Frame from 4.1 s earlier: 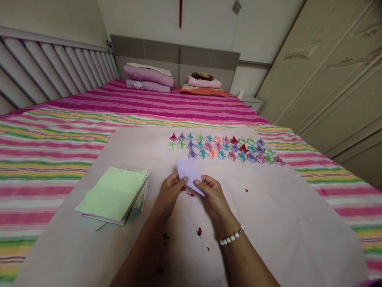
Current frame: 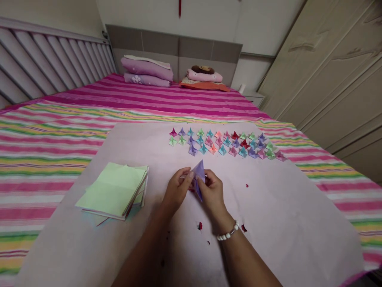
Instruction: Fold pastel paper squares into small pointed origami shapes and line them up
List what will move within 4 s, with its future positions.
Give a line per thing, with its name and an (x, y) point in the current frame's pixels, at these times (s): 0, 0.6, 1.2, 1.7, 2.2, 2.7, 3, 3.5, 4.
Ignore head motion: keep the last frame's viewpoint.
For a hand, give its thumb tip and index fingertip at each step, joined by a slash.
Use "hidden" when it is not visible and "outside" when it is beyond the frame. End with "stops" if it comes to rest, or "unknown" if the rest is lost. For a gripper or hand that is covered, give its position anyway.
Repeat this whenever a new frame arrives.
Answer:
lavender origami paper: (198, 178) (189, 179) (191, 183) (192, 171) stops
left hand: (195, 173)/(192, 170) (192, 181)/(189, 170) (187, 182)/(189, 170) (185, 170)/(188, 169) (196, 178)/(195, 174) (195, 176)/(196, 174) (193, 174)/(194, 171) (192, 176)/(188, 164) (189, 177)/(188, 177)
right hand: (196, 176)/(194, 173) (196, 180)/(189, 175) (199, 179)/(193, 175) (202, 172)/(198, 168) (198, 174)/(201, 177) (198, 173)/(198, 177) (197, 175)/(197, 175) (198, 175)/(202, 162) (199, 176)/(199, 166)

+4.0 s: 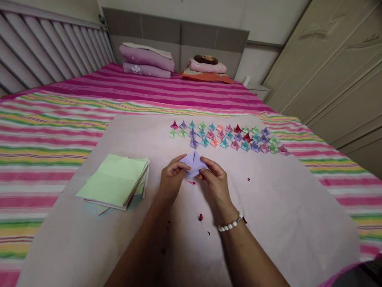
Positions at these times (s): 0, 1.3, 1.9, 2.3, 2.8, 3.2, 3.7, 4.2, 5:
left hand: (190, 169)/(189, 169) (193, 170)/(193, 162) (194, 171)/(192, 167) (194, 172)/(191, 162) (189, 169)/(189, 160) (191, 170)/(190, 168) (195, 170)/(192, 158) (193, 169)/(197, 165) (199, 172)/(192, 157)
right hand: (201, 169)/(201, 159) (199, 169)/(201, 164) (197, 170)/(198, 162) (197, 168)/(198, 165) (203, 170)/(202, 162) (199, 171)/(198, 164) (198, 169)/(200, 172) (201, 166)/(198, 173) (197, 170)/(197, 169)

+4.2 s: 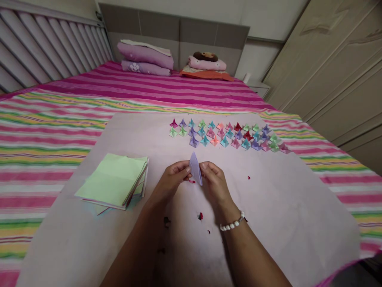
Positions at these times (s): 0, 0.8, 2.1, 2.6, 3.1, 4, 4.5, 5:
left hand: (192, 168)/(196, 163) (198, 170)/(191, 155) (197, 172)/(199, 169) (197, 169)/(193, 161) (195, 168)/(195, 163) (196, 170)/(194, 164) (197, 171)/(194, 162) (195, 168)/(194, 168)
right hand: (200, 165)/(198, 172) (197, 169)/(196, 168) (205, 163)/(204, 167) (196, 168)/(200, 172) (195, 170)/(198, 171) (199, 167)/(199, 171) (197, 168)/(203, 169) (196, 169)/(198, 167)

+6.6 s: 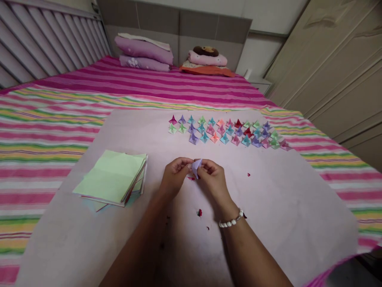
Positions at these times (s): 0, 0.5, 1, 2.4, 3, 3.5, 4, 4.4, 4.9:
left hand: (193, 165)/(194, 163) (199, 169)/(193, 160) (196, 173)/(205, 166) (191, 160)/(189, 165) (192, 161)/(186, 155) (195, 165)/(191, 161) (196, 167)/(193, 166) (193, 166)/(193, 167) (196, 166)/(192, 165)
right hand: (196, 168)/(194, 163) (198, 167)/(196, 165) (203, 164)/(201, 163) (189, 169)/(190, 174) (194, 166)/(197, 174) (197, 165)/(200, 159) (196, 168)/(198, 164) (200, 168)/(199, 166) (196, 167)/(200, 160)

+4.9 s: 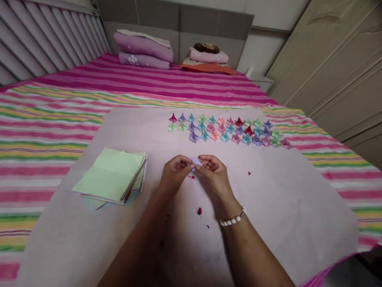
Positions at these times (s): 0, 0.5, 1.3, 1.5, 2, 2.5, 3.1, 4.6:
left hand: (196, 165)/(192, 163) (195, 167)/(194, 160) (195, 163)/(191, 165) (192, 161)/(189, 167) (189, 157)/(189, 167) (195, 165)/(197, 163) (189, 165)/(193, 166) (186, 166)/(188, 167)
right hand: (195, 165)/(200, 158) (196, 165)/(203, 157) (197, 164)/(197, 166) (197, 164)/(197, 166) (196, 163)/(196, 163) (201, 158)/(203, 165) (195, 166)/(192, 164) (200, 167)/(199, 168)

